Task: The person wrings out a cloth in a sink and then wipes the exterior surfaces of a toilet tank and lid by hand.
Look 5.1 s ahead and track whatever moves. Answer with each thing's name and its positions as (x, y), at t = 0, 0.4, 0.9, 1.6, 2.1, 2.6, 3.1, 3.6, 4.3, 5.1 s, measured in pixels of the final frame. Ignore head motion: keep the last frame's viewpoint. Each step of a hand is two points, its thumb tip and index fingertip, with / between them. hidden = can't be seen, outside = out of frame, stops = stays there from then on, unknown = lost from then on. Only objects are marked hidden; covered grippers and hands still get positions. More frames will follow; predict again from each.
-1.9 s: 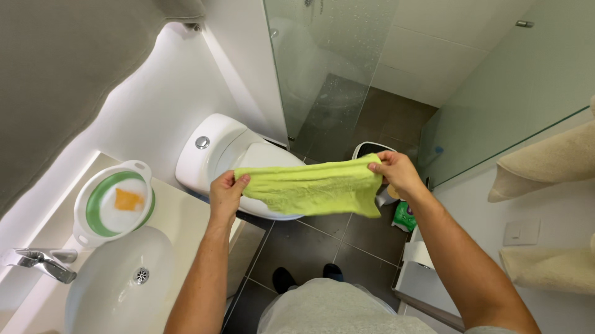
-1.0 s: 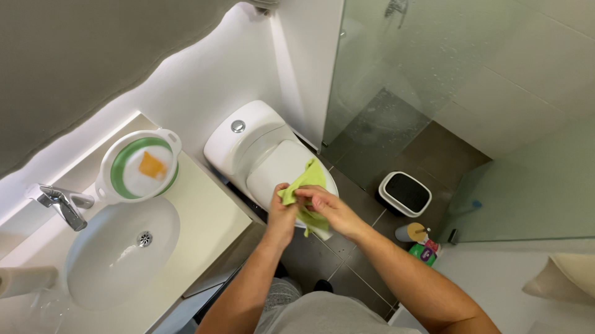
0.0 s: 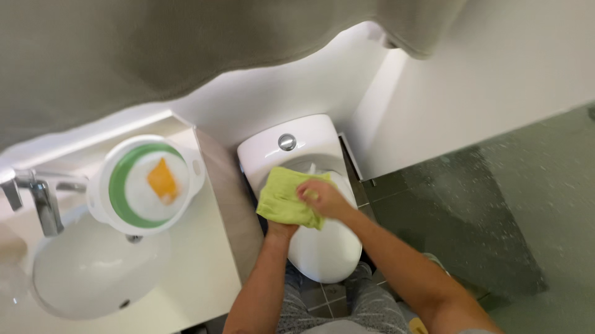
lime green cloth: (292, 197) (262, 146) (285, 136) (261, 153) (249, 159) (254, 156) (257, 185) (260, 172) (255, 157) (321, 123)
left hand: (279, 165)/(279, 169) (289, 140)/(266, 129) (317, 145)/(307, 127) (277, 145)/(264, 135) (238, 148)/(239, 153) (258, 138)/(246, 134) (252, 181)/(250, 189) (248, 170)/(252, 185) (264, 136)/(248, 138) (331, 138)/(332, 132)
right hand: (300, 201)/(298, 196) (313, 137)/(322, 121) (318, 143)/(323, 124) (294, 147)/(289, 127) (292, 152)/(284, 129) (293, 152)/(285, 126) (294, 152)/(286, 126) (296, 144)/(287, 125) (300, 148)/(291, 119) (332, 125)/(327, 116)

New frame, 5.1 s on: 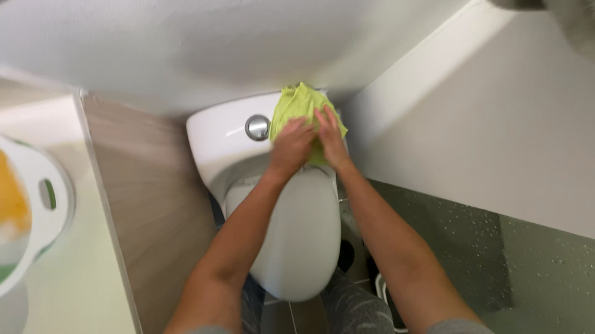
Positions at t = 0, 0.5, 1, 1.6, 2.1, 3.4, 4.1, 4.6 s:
lime green cloth: (305, 116) (310, 109) (332, 124) (332, 117) (332, 164) (266, 168) (261, 204) (240, 217)
left hand: (316, 139)/(319, 130) (283, 136)/(266, 112) (282, 135)/(266, 112) (283, 132)/(267, 110) (282, 132)/(267, 111) (286, 128)/(271, 108) (236, 170)/(254, 175) (236, 215)/(230, 205)
right hand: (320, 126)/(315, 108) (298, 113)/(312, 92) (334, 115)/(327, 119) (335, 113)/(330, 101) (342, 154)/(344, 155) (269, 140)/(264, 140) (257, 211)/(254, 192) (315, 250)/(332, 226)

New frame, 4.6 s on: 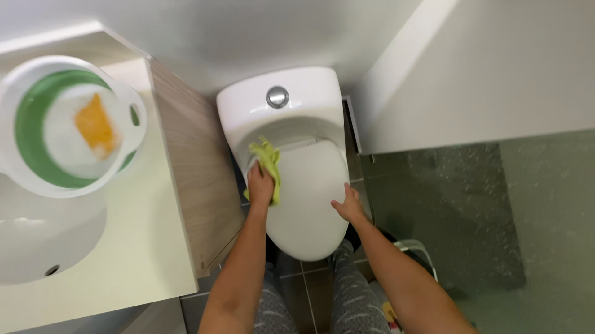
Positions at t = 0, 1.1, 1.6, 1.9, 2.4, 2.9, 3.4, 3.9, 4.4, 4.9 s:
lime green cloth: (266, 169) (304, 151) (285, 158) (269, 175) (272, 170) (324, 157) (334, 208) (365, 204) (339, 128) (344, 136)
left hand: (264, 166)/(257, 159) (322, 150)/(306, 140) (305, 156)/(289, 144) (280, 168)/(257, 162) (286, 162)/(263, 154) (343, 160)/(341, 143) (349, 228)/(347, 219) (363, 207)/(367, 188) (334, 109)/(331, 88) (334, 106)/(332, 87)
right hand: (331, 203)/(346, 183) (312, 211)/(346, 193) (311, 212)/(344, 194) (312, 212)/(344, 193) (312, 212)/(345, 193) (332, 214)/(364, 204) (356, 238)/(367, 232) (374, 200)/(361, 196) (339, 118)/(355, 113) (351, 136)/(352, 127)

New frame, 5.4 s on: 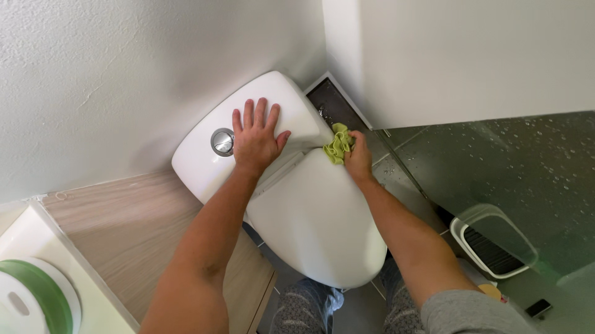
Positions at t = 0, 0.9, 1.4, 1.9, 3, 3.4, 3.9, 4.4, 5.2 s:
lime green cloth: (338, 144) (334, 152) (336, 156) (339, 157) (340, 156) (328, 148) (326, 149) (322, 141) (317, 102)
right hand: (349, 149)/(351, 131) (336, 154)/(333, 144) (333, 149)/(332, 138) (335, 149)/(330, 140) (334, 150)/(331, 137) (326, 141)/(335, 134) (329, 139)/(331, 134) (335, 120)/(323, 119) (312, 124)/(312, 119)

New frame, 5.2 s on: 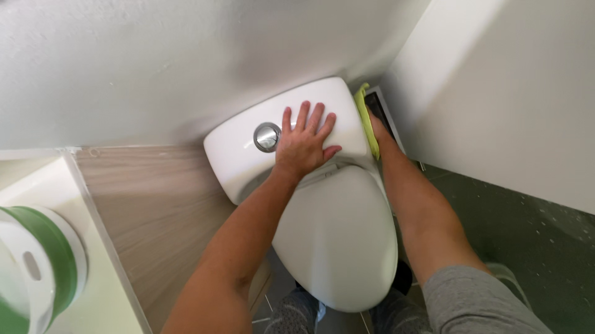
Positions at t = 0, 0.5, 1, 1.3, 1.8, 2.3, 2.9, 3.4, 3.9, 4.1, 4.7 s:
lime green cloth: (367, 122) (377, 202) (385, 266) (360, 208) (280, 236) (373, 244) (391, 295) outside outside (280, 324) (286, 278)
white toilet lid: (335, 238) (335, 238) (335, 238) (335, 238) (335, 238) (335, 238) (323, 262) (289, 288) (281, 297) (279, 294) (290, 291)
left hand: (343, 146)/(334, 114) (343, 152)/(333, 117) (324, 196)/(315, 178) (290, 263)/(285, 258) (260, 271)/(281, 260) (282, 266)/(295, 263) (259, 288)/(270, 282) outside/(266, 324) (243, 333)/(249, 302) (208, 320)/(211, 297) (287, 292)/(293, 260)
right hand: (357, 144)/(355, 137) (358, 199)/(372, 206) (371, 253)/(388, 247) (332, 201)/(346, 189) (282, 267)/(275, 260) (354, 244)/(365, 222) (376, 287)/(397, 275) (329, 326)/(350, 307) outside outside/(261, 332) outside

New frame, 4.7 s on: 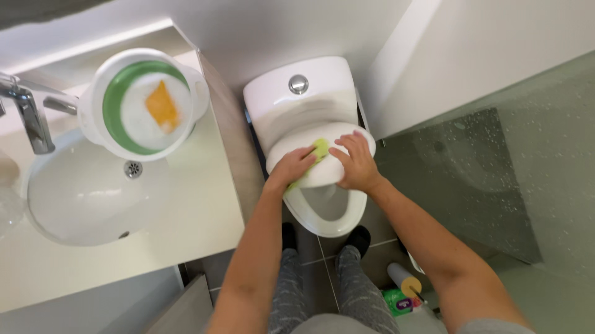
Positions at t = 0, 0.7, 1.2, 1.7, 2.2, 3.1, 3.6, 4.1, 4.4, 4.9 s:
lime green cloth: (314, 153) (299, 95) (265, 101) (263, 134) (279, 153) (340, 121) (338, 118) (343, 107) (342, 111) (345, 96)
white toilet lid: (320, 154) (306, 114) (300, 97) (293, 98) (293, 101) (297, 101) (304, 102) (302, 102) (302, 102) (299, 106)
left hand: (318, 156)/(317, 147) (293, 112)/(299, 86) (265, 107)/(255, 97) (263, 136)/(253, 133) (278, 151)/(267, 156) (345, 118)/(342, 115) (358, 103)/(352, 97) (347, 105)/(340, 96) (335, 122)/(335, 110) (342, 88)/(329, 75)
right hand: (328, 169)/(330, 148) (319, 78)/(312, 78) (302, 53)/(306, 76) (299, 57)/(303, 75) (298, 61)/(302, 79) (303, 61)/(301, 79) (341, 64)/(323, 75) (344, 66)/(327, 76) (344, 63)/(326, 73) (340, 72)/(324, 76)

